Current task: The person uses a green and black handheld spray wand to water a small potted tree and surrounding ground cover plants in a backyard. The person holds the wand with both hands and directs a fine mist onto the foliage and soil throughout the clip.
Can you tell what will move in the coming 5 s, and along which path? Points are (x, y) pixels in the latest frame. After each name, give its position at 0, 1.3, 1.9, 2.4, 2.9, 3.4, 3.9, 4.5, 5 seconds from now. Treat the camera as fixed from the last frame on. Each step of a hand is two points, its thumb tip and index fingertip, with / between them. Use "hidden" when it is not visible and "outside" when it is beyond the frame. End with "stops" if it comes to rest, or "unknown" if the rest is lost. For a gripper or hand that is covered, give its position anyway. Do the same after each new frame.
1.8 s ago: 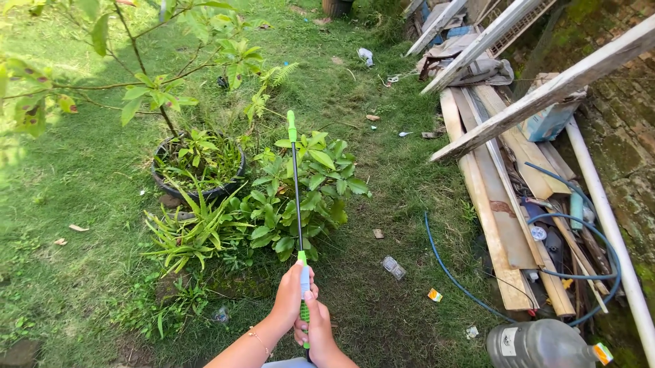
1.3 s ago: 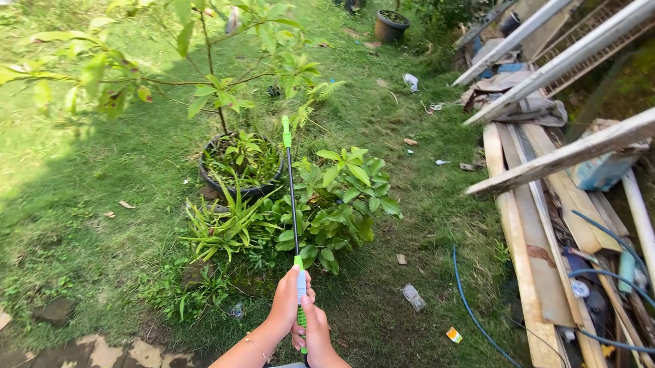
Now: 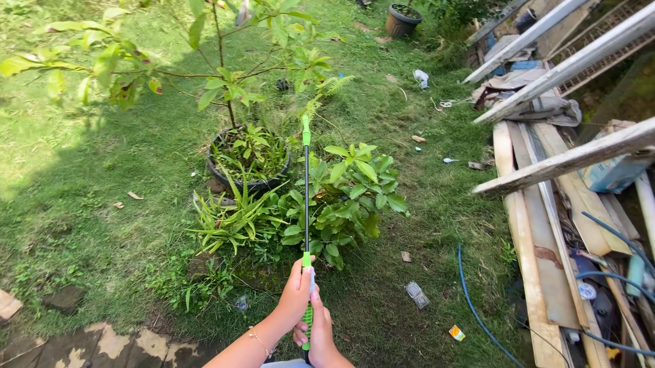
green and black spray wand: (307, 235) (363, 246) (314, 235) (278, 235) (273, 235) (310, 233) (350, 238) (340, 234) (307, 233)
left hand: (310, 271)/(315, 256) (359, 276)/(368, 275) (314, 266)/(325, 266) (286, 269)/(292, 259) (281, 267)/(289, 258) (313, 264)/(322, 260) (346, 265)/(356, 268) (338, 263)/(348, 264) (310, 264)/(320, 264)
right hand: (317, 292)/(293, 293) (361, 304)/(337, 311) (323, 291)/(307, 308) (297, 290)/(278, 308) (294, 288)/(276, 309) (322, 288)/(302, 303) (354, 290)/(329, 303) (346, 289)/(322, 296) (321, 286)/(299, 299)

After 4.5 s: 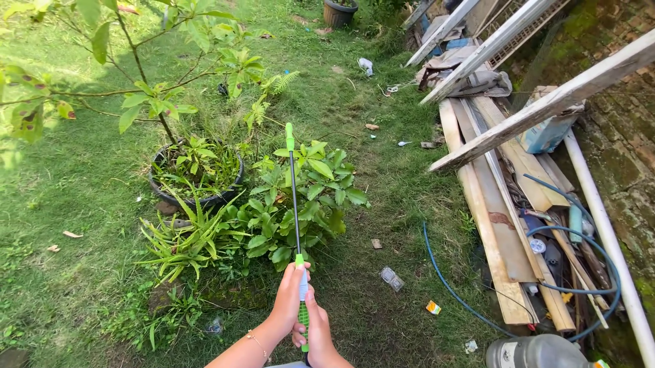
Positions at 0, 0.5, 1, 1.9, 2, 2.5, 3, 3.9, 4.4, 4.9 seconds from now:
green and black spray wand: (298, 239) (263, 245) (230, 258) (284, 250) (295, 249) (330, 254) (321, 252) (250, 262) (231, 265) (243, 261)
left hand: (300, 268)/(311, 267) (272, 275)/(283, 273) (244, 287)/(254, 282) (289, 282)/(299, 279) (297, 281)/(308, 279) (330, 287)/(339, 282) (323, 284)/(332, 280) (259, 292)/(269, 286) (244, 294)/(255, 289) (256, 291)/(266, 284)
right hand: (312, 293)/(289, 306) (285, 296)/(266, 314) (262, 306)/(247, 329) (301, 304)/(282, 324) (309, 304)/(291, 324) (337, 312)/(314, 319) (331, 309)/(308, 318) (274, 313)/(256, 332) (265, 312)/(249, 340) (274, 308)/(262, 336)

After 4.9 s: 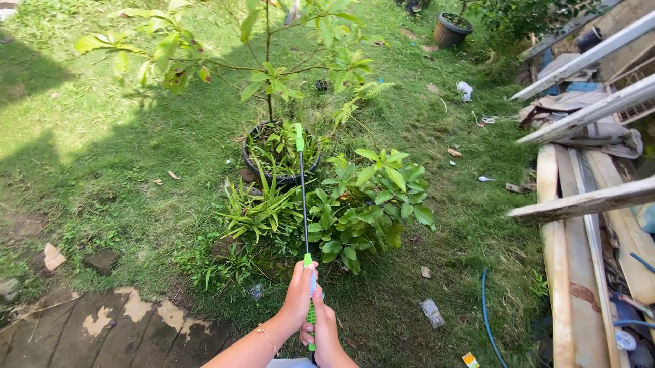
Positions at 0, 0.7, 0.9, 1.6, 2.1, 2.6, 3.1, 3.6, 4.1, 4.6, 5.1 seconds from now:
green and black spray wand: (306, 238) (355, 245) (363, 247) (355, 239) (319, 231) (294, 227) (304, 225) (332, 229) (356, 236) (375, 242) (364, 244)
left hand: (309, 270)/(319, 267) (349, 276)/(358, 276) (355, 278)/(364, 278) (351, 271)/(358, 270) (318, 264)/(326, 262) (300, 259)/(305, 257) (308, 258)/(314, 251) (332, 261)/(339, 257) (353, 263)/(361, 266) (371, 269)/(379, 273) (361, 272)/(368, 275)
right hand: (321, 290)/(303, 312) (353, 301)/(330, 311) (358, 303)/(333, 308) (346, 301)/(330, 305) (320, 294)/(304, 300) (303, 289)/(288, 301) (310, 288)/(294, 296) (333, 290)/(313, 295) (352, 293)/(334, 300) (367, 297)/(347, 303) (358, 300)/(338, 304)

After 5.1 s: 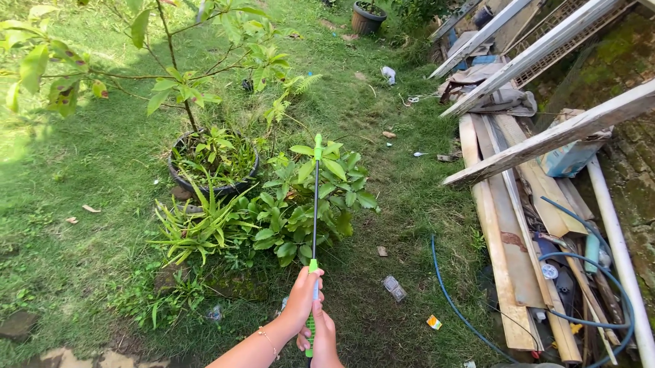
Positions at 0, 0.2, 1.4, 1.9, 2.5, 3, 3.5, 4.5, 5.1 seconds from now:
green and black spray wand: (314, 245) (301, 245) (231, 245) (257, 241) (313, 237) (326, 245) (303, 243) (255, 244) (300, 237)
left hand: (316, 273)/(324, 274) (306, 274)/(314, 276) (242, 278)/(252, 284) (256, 270)/(272, 289) (306, 267)/(313, 285) (318, 266)/(323, 288) (298, 263)/(306, 284) (254, 265)/(267, 281) (295, 257)/(304, 276)
right hand: (319, 302)/(301, 311) (309, 303)/(293, 315) (262, 307)/(250, 338) (279, 297)/(259, 330) (320, 292)/(292, 296) (330, 297)/(308, 289) (311, 291)/(294, 282) (273, 287)/(250, 309) (307, 284)/(284, 302)

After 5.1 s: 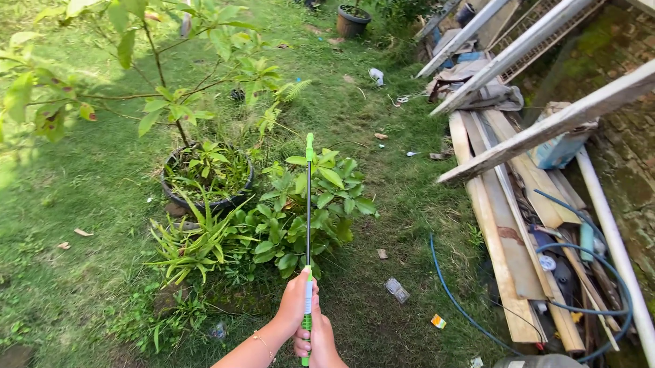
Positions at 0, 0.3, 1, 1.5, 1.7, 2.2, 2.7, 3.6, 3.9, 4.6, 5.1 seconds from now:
green and black spray wand: (308, 249) (320, 249) (301, 252) (267, 262) (263, 264) (287, 265) (332, 270) (327, 268) (299, 266) (246, 271) (247, 269)
left hand: (304, 270)/(315, 289) (316, 268)/(324, 289) (297, 272)/(310, 293) (267, 282)/(283, 301) (264, 285)/(279, 302) (286, 285)/(299, 302) (327, 289)/(335, 310) (323, 288)/(331, 309) (297, 287)/(307, 307) (251, 292)/(265, 305) (251, 291)/(266, 305)
right hand: (319, 297)/(297, 317) (330, 295)/(304, 301) (314, 298)/(294, 321) (289, 306)/(271, 327) (285, 309)/(263, 321) (301, 311)/(288, 339) (337, 318)/(323, 342) (332, 319)/(317, 342) (308, 316)/(298, 344) (266, 318)/(263, 348) (266, 315)/(265, 347)

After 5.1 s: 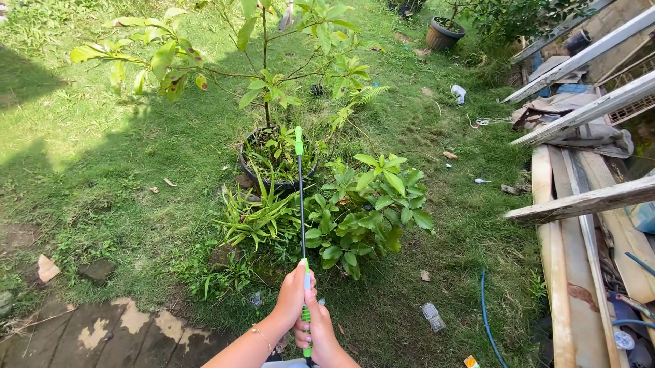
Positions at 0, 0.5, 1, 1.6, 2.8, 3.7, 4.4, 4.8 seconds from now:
green and black spray wand: (303, 243) (324, 245) (358, 253) (376, 263) (342, 248) (309, 248) (311, 248) (336, 248)
left hand: (302, 264)/(312, 281) (319, 266)/(328, 284) (350, 272)/(355, 293) (367, 280)/(369, 303) (336, 266)/(342, 287) (306, 268)/(317, 287) (308, 267)/(317, 286) (331, 266)/(338, 286)
right hand: (311, 290)/(304, 318) (328, 294)/(317, 319) (355, 302)/(338, 321) (370, 311)/(348, 324) (343, 296)/(328, 312) (319, 295)/(303, 313) (319, 293)/(302, 313) (339, 294)/(324, 314)

